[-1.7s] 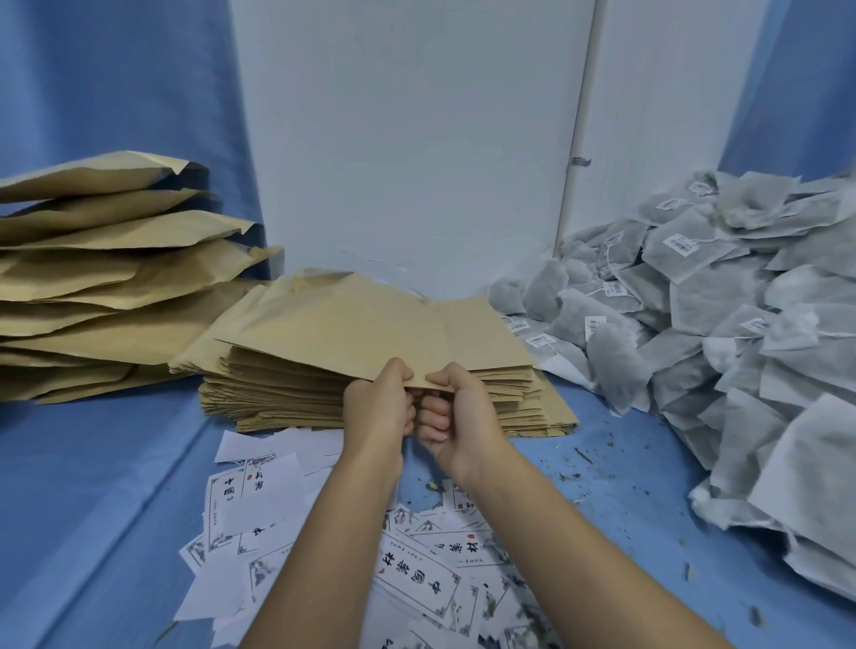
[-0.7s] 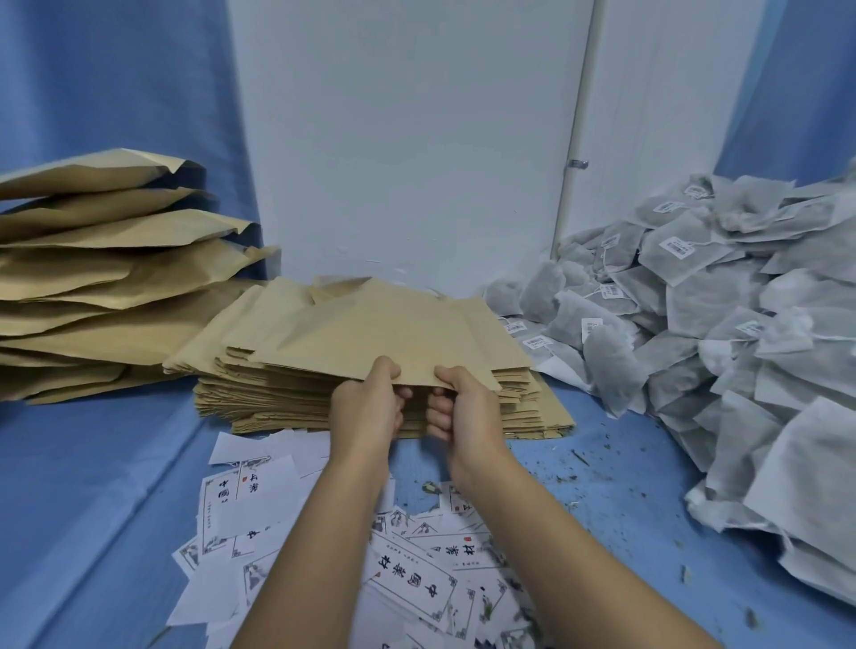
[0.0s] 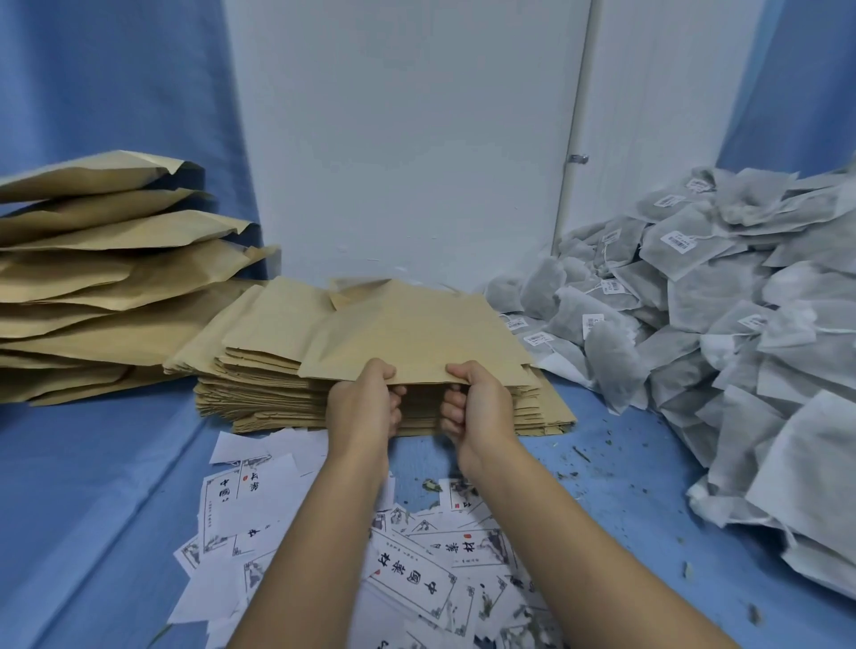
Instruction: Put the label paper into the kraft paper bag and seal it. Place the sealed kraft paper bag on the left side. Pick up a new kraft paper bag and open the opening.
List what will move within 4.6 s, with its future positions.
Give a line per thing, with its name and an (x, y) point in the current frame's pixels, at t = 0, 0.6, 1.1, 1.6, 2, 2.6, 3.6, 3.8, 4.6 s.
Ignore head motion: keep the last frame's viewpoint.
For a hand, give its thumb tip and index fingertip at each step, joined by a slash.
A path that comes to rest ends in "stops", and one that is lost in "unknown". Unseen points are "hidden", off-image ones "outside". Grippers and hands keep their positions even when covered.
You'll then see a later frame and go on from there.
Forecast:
kraft paper bag: (412, 335) (427, 336) (386, 334) (225, 196) (74, 119) (47, 141) stops
kraft paper bag: hidden hidden hidden (323, 337) (323, 337) (323, 337) (350, 343) (341, 309) (357, 336)
left hand: (393, 368)/(403, 389) (337, 371)/(340, 383) (353, 362)/(349, 341) (215, 240)/(187, 223) (31, 155)/(44, 149) (63, 181)/(63, 177) (272, 323)/(291, 326) (288, 320)/(277, 267) (403, 363)/(413, 336)
right hand: (443, 372)/(453, 383) (456, 374)/(464, 384) (447, 356)/(434, 366) (305, 252)/(305, 233) (138, 142)/(145, 145) (152, 200)/(145, 200) (422, 382)/(388, 363) (434, 386)/(397, 343) (414, 371)/(408, 363)

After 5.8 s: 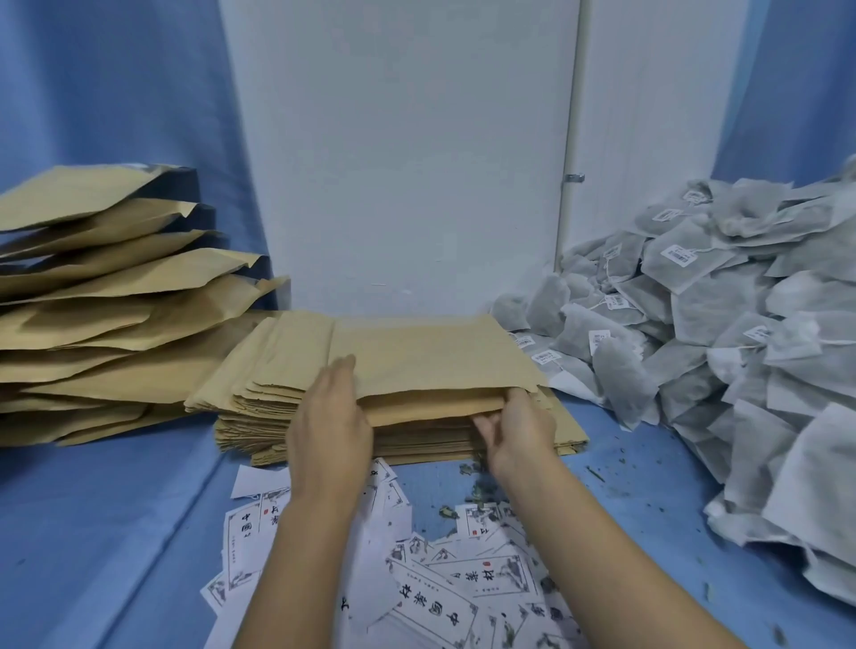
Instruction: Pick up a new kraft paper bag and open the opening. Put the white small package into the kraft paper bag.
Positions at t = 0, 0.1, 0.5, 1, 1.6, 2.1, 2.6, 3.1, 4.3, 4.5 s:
kraft paper bag: (428, 364) (434, 361) (364, 314) (404, 349) (406, 362) (414, 356) (439, 353) (492, 326) (449, 274) (416, 267)
white small packages: (622, 379) (622, 379) (622, 379) (622, 379) (622, 379) (622, 379) (622, 379) (618, 357) (538, 295) (492, 344)
left hand: (337, 406)/(343, 349) (357, 401)/(363, 350) (379, 363)/(405, 353) (384, 415)/(396, 407) (355, 364)/(355, 348) (368, 341)/(361, 302) (384, 351)/(380, 336) (444, 323)/(435, 323) (385, 284)/(385, 294) (364, 273)/(356, 267)
right hand: (500, 395)/(500, 380) (481, 381)/(484, 370) (445, 399)/(400, 327) (474, 388)/(440, 329) (489, 370)/(484, 321) (456, 335)/(469, 309) (557, 332)/(525, 316) (601, 373)/(611, 371) (562, 293)/(558, 304) (509, 322)/(490, 322)

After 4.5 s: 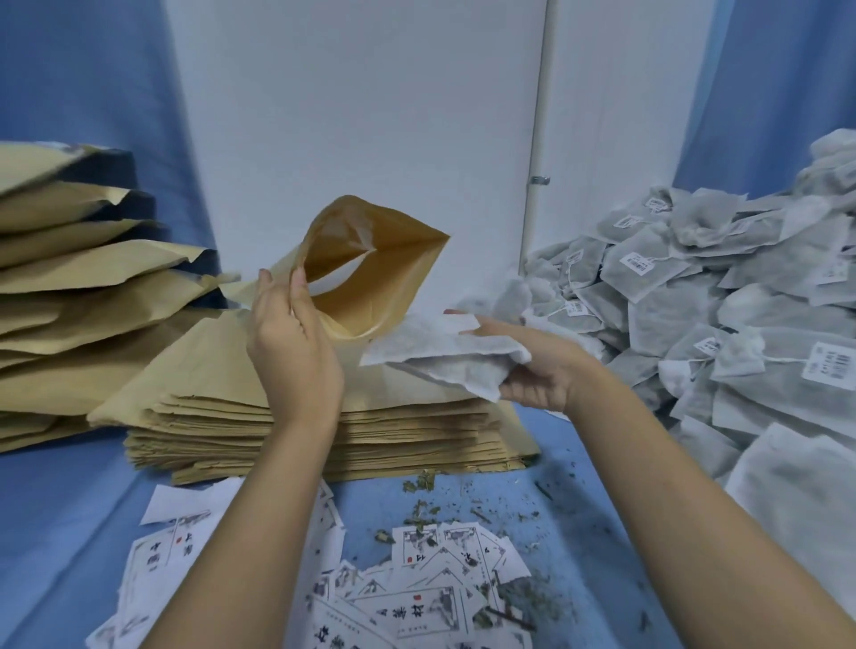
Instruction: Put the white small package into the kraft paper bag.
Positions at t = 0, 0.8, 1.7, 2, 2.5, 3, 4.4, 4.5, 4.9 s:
kraft paper bag: (354, 270) (405, 332) (478, 324) (489, 327) (472, 319) (436, 333) (403, 309) (397, 315) (385, 323)
white small packages: (448, 351) (415, 346) (467, 319) (480, 322) (464, 317) (417, 334) (389, 316) (386, 320) hidden
white small packages: hidden (620, 381) (623, 381) (612, 380) (568, 360) (525, 366) (558, 319) (524, 323) (436, 350)
left hand: (292, 277)/(289, 269) (388, 339)/(384, 321) (434, 324)/(430, 308) (445, 325)/(443, 312) (421, 319)/(416, 309) (374, 336)/(372, 322) (355, 312)/(363, 307) (358, 303)/(373, 319) (382, 323)/(379, 316)
right hand: (456, 332)/(438, 331) (423, 324)/(416, 342) (599, 399)/(625, 437) (605, 348)/(604, 382) (564, 355)/(552, 362) (525, 389)/(530, 381) (539, 357)/(583, 315) (506, 361)/(543, 313) (459, 386)/(457, 326)

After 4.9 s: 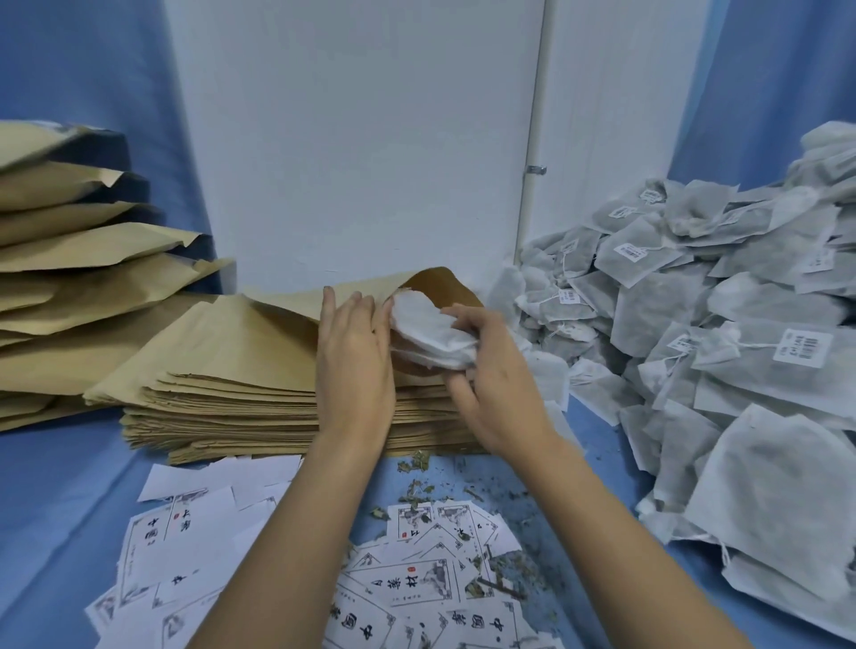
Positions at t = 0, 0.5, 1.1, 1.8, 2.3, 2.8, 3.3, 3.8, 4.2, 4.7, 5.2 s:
kraft paper bag: (381, 305) (402, 322) (409, 321) (426, 321) (405, 318) (402, 323) (396, 326) (382, 352) (379, 353) (377, 356) (370, 342)
white small package: (562, 426) (562, 426) (562, 426) (517, 397) (446, 340) (426, 344) (404, 347) (377, 352) (371, 357) (368, 358) hidden
white label paper: hidden hidden hidden hidden hidden hidden hidden hidden (329, 518) (325, 523) (338, 430)
left hand: (378, 304)/(375, 298) (403, 330)/(397, 318) (403, 335)/(400, 321) (386, 313)/(406, 329) (389, 324)/(395, 318) (386, 335)/(394, 329) (377, 326)/(357, 323) (301, 363)/(318, 343) (293, 362)/(308, 345) (293, 363)/(308, 348) (292, 358)/(304, 342)
right hand: (454, 367)/(453, 308) (409, 334)/(423, 356) (432, 338)/(418, 358) (528, 401)/(520, 393) (473, 332)/(459, 305) (424, 314)/(410, 322) (409, 318)/(396, 339) (343, 497)/(328, 481) (313, 539)/(329, 501) (313, 540)/(335, 524) (365, 384)/(341, 370)

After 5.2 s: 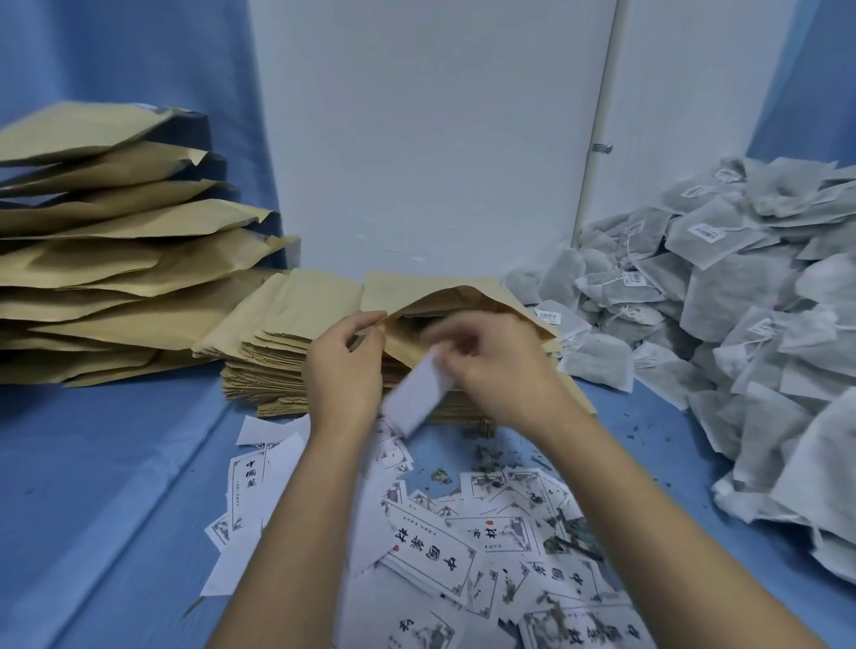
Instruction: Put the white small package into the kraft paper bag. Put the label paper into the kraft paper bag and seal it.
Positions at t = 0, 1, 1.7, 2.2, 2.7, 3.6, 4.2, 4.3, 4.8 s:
kraft paper bag: (448, 310) (480, 307) (486, 323) (481, 325) (471, 325) (420, 325) (387, 321) (383, 321) (362, 316)
white label paper: (419, 391) (453, 314) hidden hidden hidden hidden hidden hidden hidden
left hand: (375, 322)/(387, 308) (436, 311)/(444, 307) (454, 368)/(448, 383) (454, 364)/(449, 376) (434, 361)/(413, 367) (444, 363)/(446, 380) (447, 366)/(446, 381) (445, 367)/(441, 378) (436, 370)/(440, 385)
right hand: (445, 349)/(422, 335) (463, 313)/(455, 342) (459, 366)/(474, 389) (470, 360)/(485, 383) (490, 360)/(504, 374) (457, 365)/(468, 386) (460, 371)/(476, 384) (457, 367)/(468, 386) (442, 371)/(448, 386)

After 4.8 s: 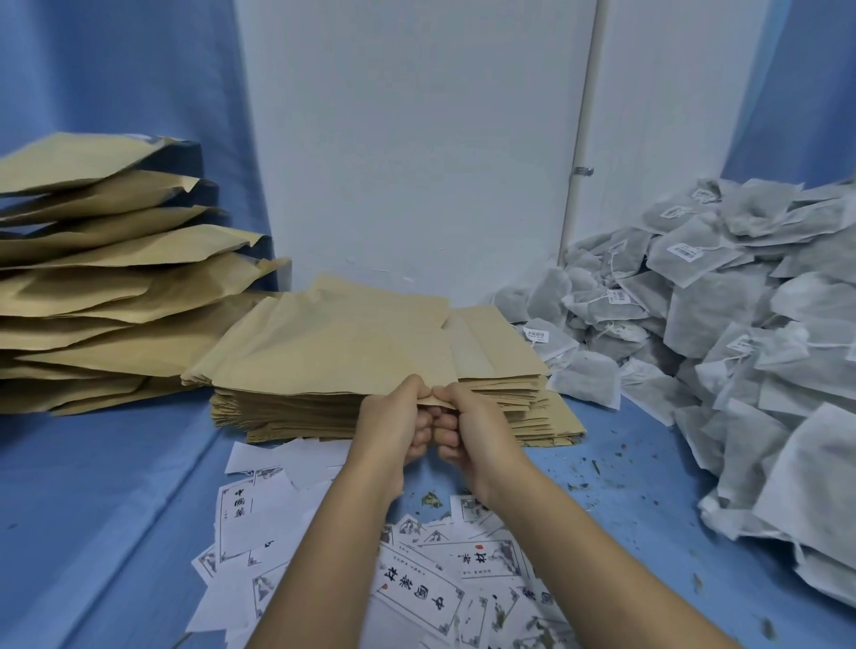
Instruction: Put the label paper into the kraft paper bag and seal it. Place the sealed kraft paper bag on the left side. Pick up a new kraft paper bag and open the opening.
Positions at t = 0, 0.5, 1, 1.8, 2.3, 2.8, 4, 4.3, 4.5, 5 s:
kraft paper bag: (350, 341) (374, 342) (418, 346) (417, 343) (339, 320) (18, 98) outside stops
kraft paper bag: hidden hidden hidden hidden hidden (295, 336) (295, 336) (409, 332) (432, 325) (354, 274)
left hand: (424, 393)/(428, 408) (409, 376)/(412, 399) (426, 387)/(425, 406) (334, 374)/(350, 382) (368, 351)/(363, 333) (140, 193)/(138, 185) (316, 272)/(315, 272) (378, 358)/(382, 362) (356, 382)/(358, 379) (318, 320)/(310, 265)
right hand: (431, 393)/(436, 409) (461, 383)/(470, 398) (457, 384)/(465, 399) (468, 382)/(479, 400) (421, 359)/(413, 362) (216, 206)/(214, 185) (330, 355)/(351, 338) (381, 386)/(392, 381) (427, 362)/(413, 346) (449, 378)/(422, 340)

